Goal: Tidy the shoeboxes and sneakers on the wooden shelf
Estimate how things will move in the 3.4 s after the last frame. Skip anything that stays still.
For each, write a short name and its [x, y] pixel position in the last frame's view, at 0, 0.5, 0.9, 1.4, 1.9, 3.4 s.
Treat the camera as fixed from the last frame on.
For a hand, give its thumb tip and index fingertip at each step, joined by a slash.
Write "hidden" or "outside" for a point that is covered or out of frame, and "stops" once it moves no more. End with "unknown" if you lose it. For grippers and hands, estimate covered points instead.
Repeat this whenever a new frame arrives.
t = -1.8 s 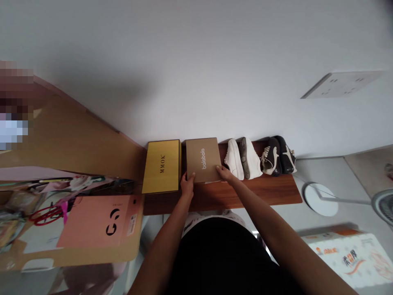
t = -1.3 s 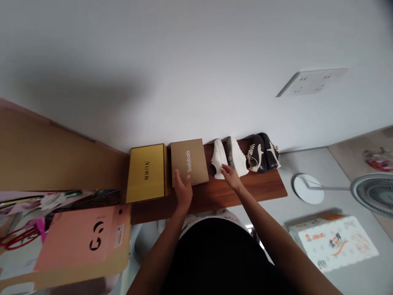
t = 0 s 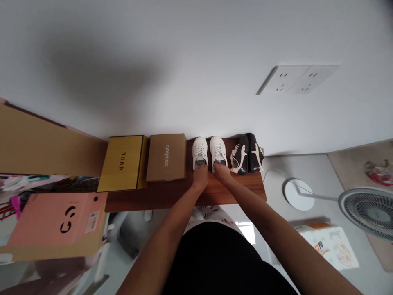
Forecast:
yellow shoebox: [122, 163] [122, 163] [122, 163] [122, 163] [122, 163] [104, 163]
black sneaker with cream laces: [240, 154] [240, 154] [240, 155] [235, 153] [235, 151] [214, 161]
black sneaker with cream laces: [254, 152] [254, 152] [255, 153] [253, 154] [249, 151] [226, 161]
left hand: [206, 172]/[206, 170] [204, 171]/[205, 171] [237, 177]/[234, 166] [241, 175]/[240, 171] [242, 170]/[243, 168] [107, 197]/[98, 195]
right hand: [212, 173]/[214, 170] [211, 172]/[211, 171] [254, 168]/[258, 165] [250, 174]/[252, 173] [248, 170]/[248, 166] [167, 182]/[186, 179]

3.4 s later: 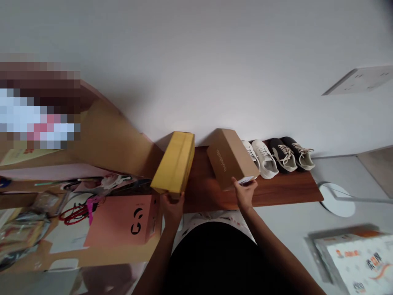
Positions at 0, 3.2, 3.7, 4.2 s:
brown shoebox: [232, 158] [221, 158] stops
black sneaker with cream laces: [299, 153] [310, 150] [300, 150] [299, 153]
left hand: [180, 194]/[171, 192] [289, 166]/[290, 165] [290, 165]/[281, 160] [259, 186]/[258, 184]
right hand: [233, 179]/[246, 176] [311, 161]/[306, 164] [307, 161]/[303, 164] [284, 175]/[282, 172]

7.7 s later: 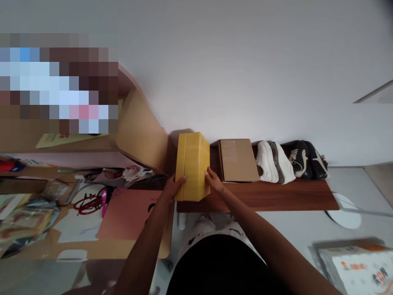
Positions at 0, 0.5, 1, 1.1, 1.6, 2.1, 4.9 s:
yellow shoebox: [192, 166] [193, 166] [204, 165] [203, 165] [195, 165] stops
right hand: [203, 171]/[205, 167] [200, 173]/[199, 171] [213, 173]/[218, 163] [215, 174]/[219, 162] [206, 172]/[205, 169] [205, 169]/[207, 167] [263, 171]/[262, 163]

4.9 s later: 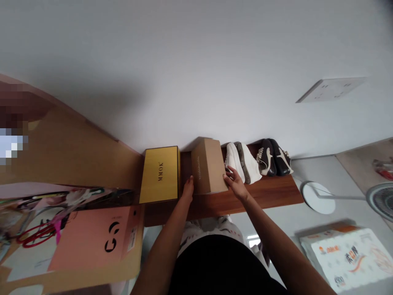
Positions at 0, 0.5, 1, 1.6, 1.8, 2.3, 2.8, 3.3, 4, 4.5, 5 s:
right hand: [224, 176]/[227, 166] [223, 172]/[221, 169] [216, 170]/[217, 169] [240, 174]/[239, 171] [257, 178]/[258, 172] [251, 181]/[253, 178] [251, 180]/[248, 177] [246, 176]/[243, 177] [280, 173]/[283, 170] [281, 175]/[281, 172] [278, 172]/[276, 168]

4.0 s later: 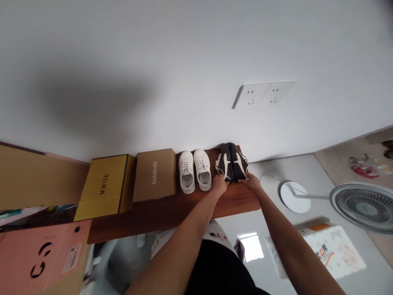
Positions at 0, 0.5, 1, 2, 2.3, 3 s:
yellow shoebox: [104, 187] [104, 187] [104, 187] [102, 188] [85, 193] [102, 190]
left hand: [228, 184]/[223, 178] [230, 179]/[230, 177] [232, 179]/[231, 176] [95, 211]/[96, 212] [89, 223]/[85, 220] [114, 226]/[125, 218]
right hand: [241, 179]/[244, 176] [241, 181]/[241, 178] [238, 178]/[237, 174] [159, 191]/[162, 192] [155, 201]/[167, 197] [150, 212]/[148, 210]

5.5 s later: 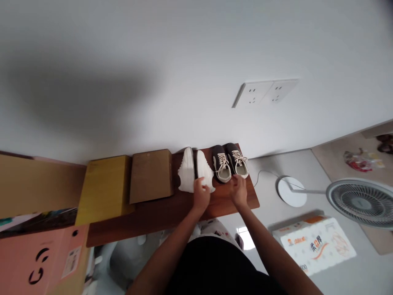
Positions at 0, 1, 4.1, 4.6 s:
yellow shoebox: [104, 189] [104, 189] [88, 197] [86, 198]
left hand: [204, 186]/[205, 178] [221, 189]/[221, 183] [88, 203]/[93, 198] [89, 202]/[105, 201]
right hand: [231, 181]/[232, 176] [252, 178]/[254, 178] unknown

